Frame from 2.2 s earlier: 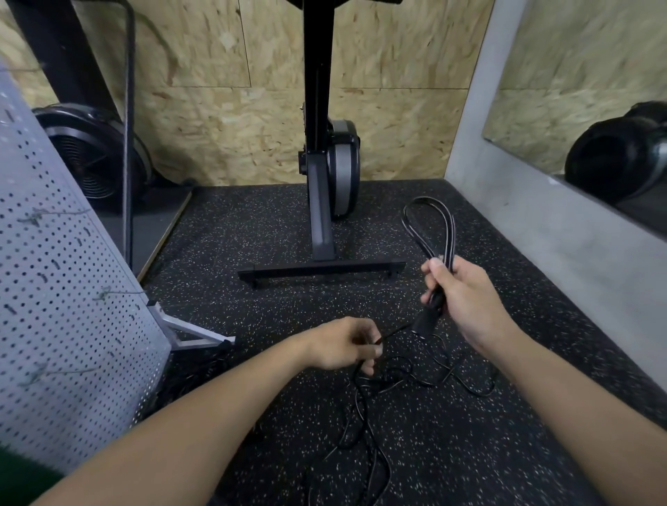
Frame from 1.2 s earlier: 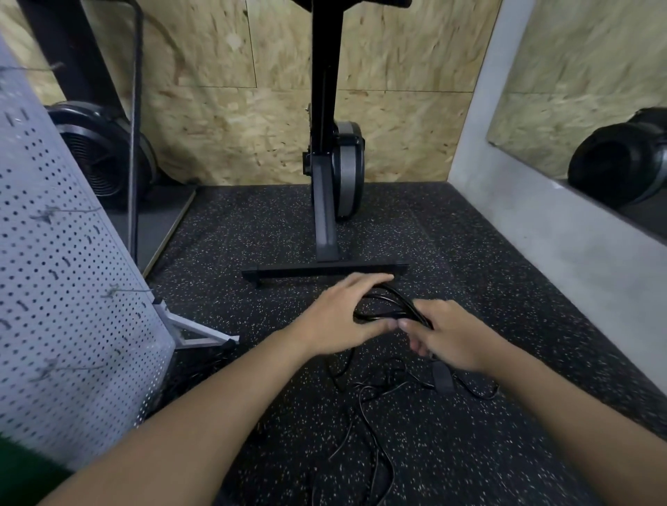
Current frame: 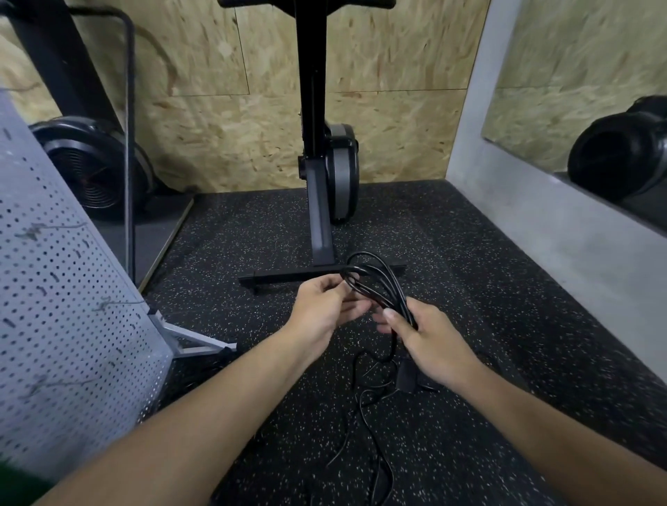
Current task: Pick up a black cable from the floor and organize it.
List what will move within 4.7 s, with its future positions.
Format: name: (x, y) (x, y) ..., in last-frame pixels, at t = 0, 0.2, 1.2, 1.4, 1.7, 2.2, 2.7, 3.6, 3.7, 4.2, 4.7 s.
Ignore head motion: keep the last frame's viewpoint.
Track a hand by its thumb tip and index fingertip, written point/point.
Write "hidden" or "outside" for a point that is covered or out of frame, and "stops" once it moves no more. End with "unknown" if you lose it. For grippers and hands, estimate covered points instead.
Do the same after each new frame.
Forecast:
black power cable: (388, 295) (383, 288) (380, 325) (382, 312) (397, 290) (380, 291) (404, 273) (387, 330) (387, 331) (392, 311) (380, 306)
left hand: (353, 283)/(361, 283) (348, 277)/(359, 275) (375, 303)/(360, 294) (349, 282)/(351, 292) (347, 306)/(354, 313) (344, 277)/(348, 278) (365, 335)/(383, 314) (384, 307)/(361, 291) (385, 304)/(355, 286) (344, 293)/(350, 289) (344, 302)/(348, 297)
right hand: (385, 308)/(375, 310) (382, 304)/(373, 314) (379, 335)/(387, 347) (388, 324)/(395, 340) (399, 301)/(412, 325) (378, 302)/(375, 311) (394, 290)/(387, 300) (373, 345)/(378, 351) (381, 340)/(387, 351) (393, 318)/(398, 335) (370, 318)/(364, 322)

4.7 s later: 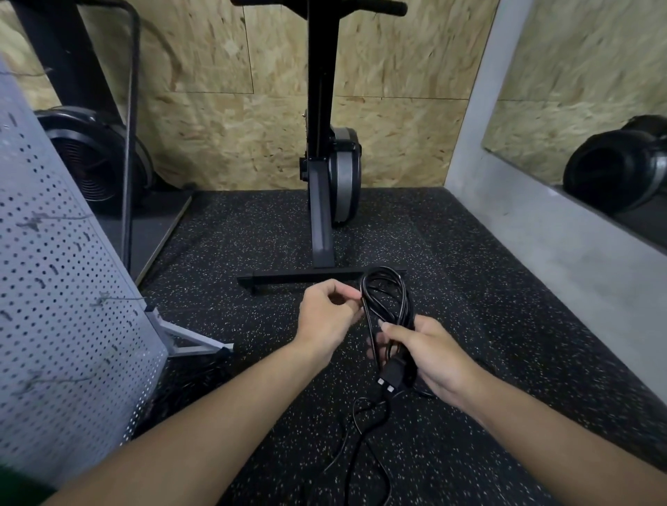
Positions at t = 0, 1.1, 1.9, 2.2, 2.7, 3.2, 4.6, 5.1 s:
black power cable: (390, 311) (453, 300) (403, 324) (412, 307) (400, 307) (415, 279) (405, 316) (381, 334)
left hand: (354, 305)/(358, 301) (400, 352)/(394, 358) (354, 297)/(353, 304) (366, 305)/(372, 306) (376, 308)/(374, 308) (379, 363)/(402, 351) (379, 307)/(381, 311) (383, 290)/(359, 286)
right hand: (380, 322)/(373, 326) (443, 308)/(439, 308) (401, 333)/(398, 337) (402, 319)/(396, 309) (389, 321)/(390, 307) (396, 290)/(398, 304) (395, 313)/(386, 319) (368, 341)/(362, 342)

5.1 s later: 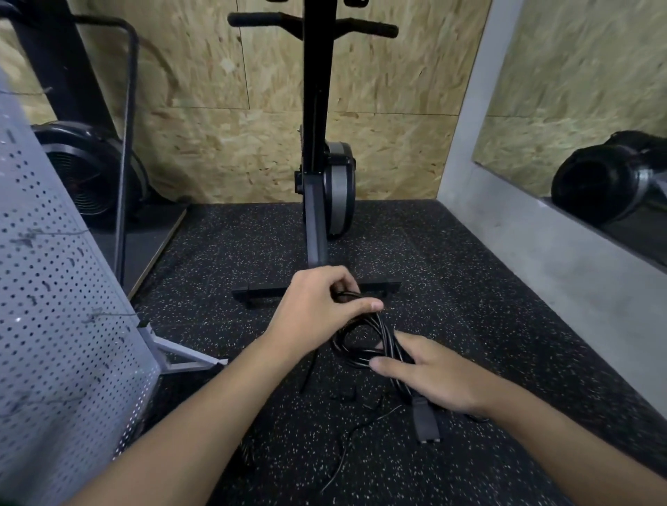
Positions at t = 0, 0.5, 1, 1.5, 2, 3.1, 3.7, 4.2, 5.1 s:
black power cable: (379, 346) (409, 315) (405, 307) (431, 284) (427, 329) (419, 311) (406, 311) (424, 292) (428, 314)
left hand: (382, 302)/(357, 298) (366, 309)/(371, 306) (375, 292)/(374, 290) (404, 388)/(416, 371) (393, 342)/(382, 345) (364, 335)/(369, 340) (373, 308)/(377, 309) (394, 369)/(406, 348) (398, 340)/(385, 331)
right hand: (367, 353)/(361, 355) (403, 323)/(397, 324) (394, 321)/(393, 321) (411, 301)/(406, 312) (421, 336)/(430, 339) (409, 323)/(404, 327) (401, 321)/(395, 323) (408, 303)/(412, 316) (420, 322)/(419, 325)

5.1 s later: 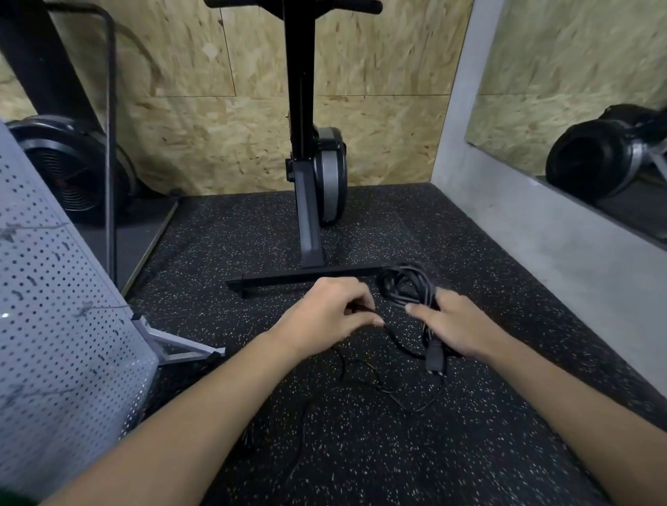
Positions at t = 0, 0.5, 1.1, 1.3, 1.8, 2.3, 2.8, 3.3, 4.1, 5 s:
black power cable: (413, 294) (382, 330) (405, 295) (406, 288) (387, 297) (385, 294) (398, 281) (435, 278) (392, 336) (401, 296)
left hand: (383, 321)/(371, 313) (385, 318)/(357, 296) (349, 302)/(345, 299) (357, 285)/(352, 297) (353, 283)/(350, 287) (353, 276)/(342, 288) (355, 289)/(359, 299) (372, 341)/(355, 355) (391, 301)/(368, 295) (359, 279)/(358, 296)
right hand: (406, 302)/(405, 306) (373, 352)/(374, 343) (393, 314)/(406, 324) (393, 308)/(396, 312) (372, 314)/(370, 311) (371, 312)/(363, 308) (380, 299)/(378, 295) (424, 292)/(425, 295) (379, 315)/(366, 345) (392, 312)/(404, 331)

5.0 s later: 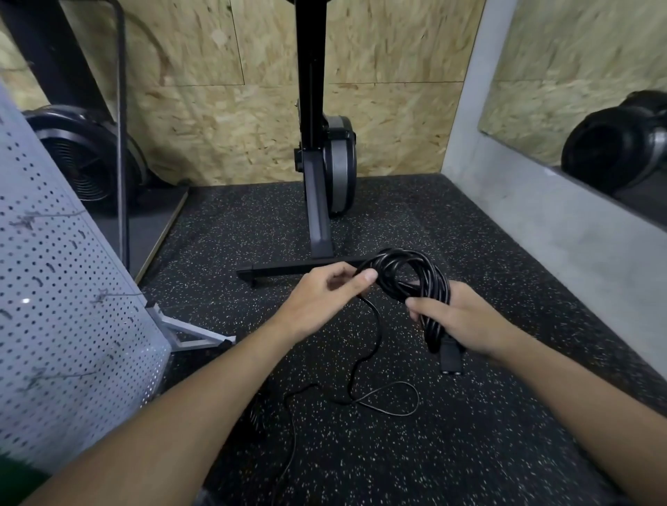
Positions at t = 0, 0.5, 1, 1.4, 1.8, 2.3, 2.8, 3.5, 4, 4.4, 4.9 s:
black power cable: (415, 286) (411, 286) (412, 282) (440, 267) (433, 294) (405, 342) (376, 359) (427, 270) (438, 293) (394, 361) (383, 352)
left hand: (373, 268)/(372, 285) (391, 272)/(395, 271) (387, 265)/(395, 269) (391, 354)/(384, 366) (396, 308)/(381, 307) (411, 313)/(392, 297) (381, 315)/(366, 310) (414, 329)/(418, 341) (406, 362)/(407, 353) (367, 303)/(377, 300) (365, 285)/(329, 304)
right hand: (406, 302)/(417, 320) (399, 300)/(393, 290) (397, 304)/(395, 306) (418, 279)/(416, 286) (420, 307)/(420, 292) (390, 376)/(399, 369) (394, 385)/(402, 376) (426, 290)/(440, 264) (444, 328)/(455, 297) (422, 378)/(395, 345) (397, 364)/(383, 335)

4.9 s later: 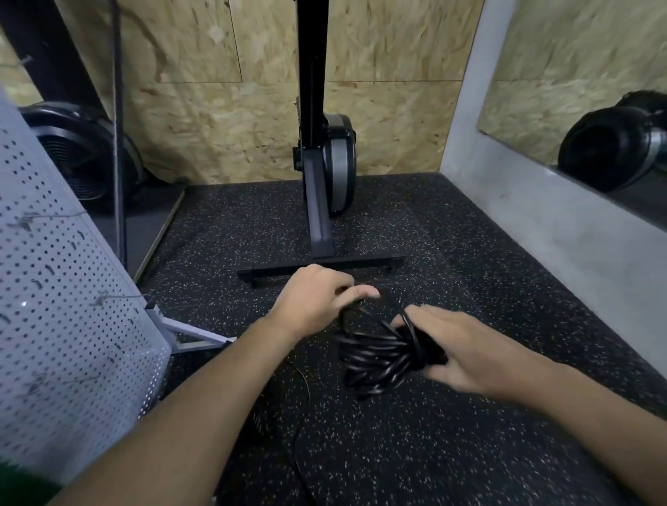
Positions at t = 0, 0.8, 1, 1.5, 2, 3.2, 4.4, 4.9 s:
black power cable: (394, 355) (433, 317) (400, 358) (382, 313) (411, 287) (390, 290) (387, 334) (385, 344)
left hand: (376, 287)/(337, 306) (424, 329)/(414, 339) (406, 317)/(387, 309) (356, 309)/(356, 322) (406, 308)/(397, 337) (348, 301)/(349, 320) (379, 301)/(350, 306) (373, 314)/(357, 333)
right hand: (408, 367)/(394, 337) (437, 337)/(425, 297) (418, 378)/(403, 353) (388, 345)/(380, 288) (414, 306)/(422, 266) (398, 325)/(395, 274) (400, 352)/(387, 306) (407, 356)/(383, 314)

